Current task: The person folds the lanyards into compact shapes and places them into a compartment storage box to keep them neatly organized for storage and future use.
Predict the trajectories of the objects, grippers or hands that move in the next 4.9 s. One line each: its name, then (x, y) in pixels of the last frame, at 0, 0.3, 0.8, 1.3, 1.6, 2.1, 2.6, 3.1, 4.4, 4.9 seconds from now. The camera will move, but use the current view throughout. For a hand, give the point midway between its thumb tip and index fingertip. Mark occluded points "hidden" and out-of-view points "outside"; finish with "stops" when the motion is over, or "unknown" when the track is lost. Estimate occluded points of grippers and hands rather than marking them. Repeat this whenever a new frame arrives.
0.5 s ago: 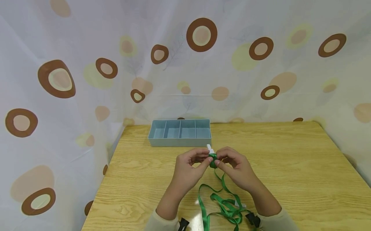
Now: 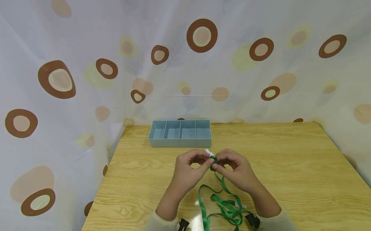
green lanyard with white clip: (213, 161) (212, 161) (213, 160) (214, 160) (215, 160) (214, 161) (214, 161) (213, 161) (209, 140) (204, 131)
left hand: (216, 158) (216, 158) (215, 158) (198, 150) (184, 146) (169, 140) (166, 137) (165, 133) stops
right hand: (217, 164) (216, 164) (217, 164) (219, 163) (220, 163) (219, 163) (219, 163) (218, 162) (212, 140) (207, 130)

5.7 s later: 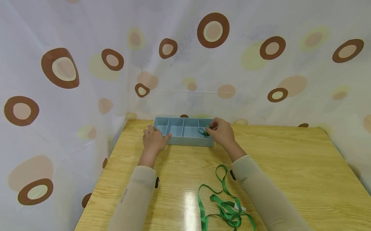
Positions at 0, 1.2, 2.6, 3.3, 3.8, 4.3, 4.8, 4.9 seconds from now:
green lanyard with white clip: (217, 193) (217, 193) (220, 191) (222, 186) (218, 172) (218, 169) (218, 166) (218, 165)
left hand: (169, 132) (167, 130) (167, 130) (167, 130) (186, 131) (224, 149) (216, 150) (213, 147)
right hand: (211, 128) (227, 150) (226, 171) (223, 166) (225, 155) (224, 157) (230, 154) (233, 155)

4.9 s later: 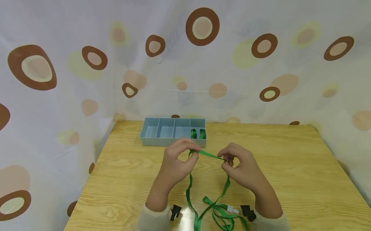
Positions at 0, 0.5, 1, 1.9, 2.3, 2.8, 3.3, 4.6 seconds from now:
green lanyard with white clip: (209, 169) (202, 161) (179, 166) (201, 162) (199, 159) (198, 157) (205, 163) (191, 139)
left hand: (203, 150) (169, 135) (183, 140) (203, 159) (203, 157) (202, 156) (213, 162) (165, 128)
right hand: (224, 157) (245, 151) (219, 160) (193, 171) (194, 168) (196, 166) (198, 163) (225, 156)

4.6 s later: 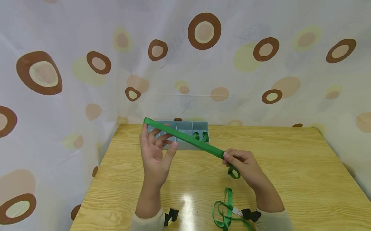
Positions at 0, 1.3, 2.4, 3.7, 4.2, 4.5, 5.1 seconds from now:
green lanyard with white clip: (194, 142) (187, 147) (207, 159) (215, 156) (224, 148) (227, 147) (230, 147)
left hand: (168, 131) (140, 130) (156, 132) (209, 159) (184, 151) (178, 149) (173, 149)
right hand: (228, 159) (253, 157) (254, 148) (240, 149) (273, 139) (284, 138) (292, 139)

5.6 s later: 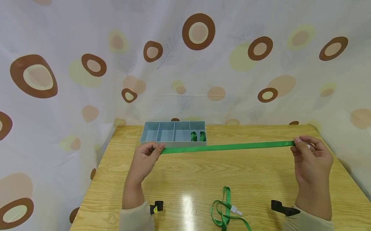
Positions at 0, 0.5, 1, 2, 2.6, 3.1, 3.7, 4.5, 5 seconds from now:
green lanyard with white clip: (228, 147) (228, 145) (228, 145) (230, 147) (229, 146) (228, 146) (220, 159) (212, 165) (205, 175)
left hand: (167, 150) (167, 144) (165, 143) (167, 151) (163, 145) (161, 149) (168, 146) (173, 142) (193, 146)
right hand: (297, 137) (296, 138) (297, 138) (299, 138) (298, 138) (296, 137) (276, 135) (255, 134) (225, 143)

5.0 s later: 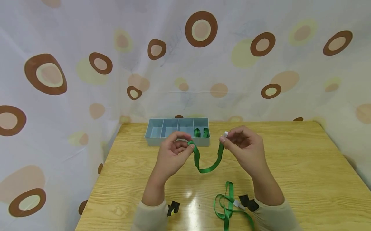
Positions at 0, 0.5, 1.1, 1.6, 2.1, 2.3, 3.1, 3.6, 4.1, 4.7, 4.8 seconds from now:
green lanyard with white clip: (208, 169) (205, 158) (208, 160) (214, 163) (209, 156) (203, 150) (192, 144) (190, 137) (190, 135) (197, 136) (198, 137)
left hand: (196, 141) (205, 137) (212, 141) (217, 149) (211, 142) (203, 137) (182, 128) (168, 126) (165, 126) (169, 126) (169, 126)
right hand: (228, 139) (216, 142) (216, 143) (217, 144) (217, 142) (213, 146) (208, 161) (223, 151) (229, 142) (235, 141) (236, 144)

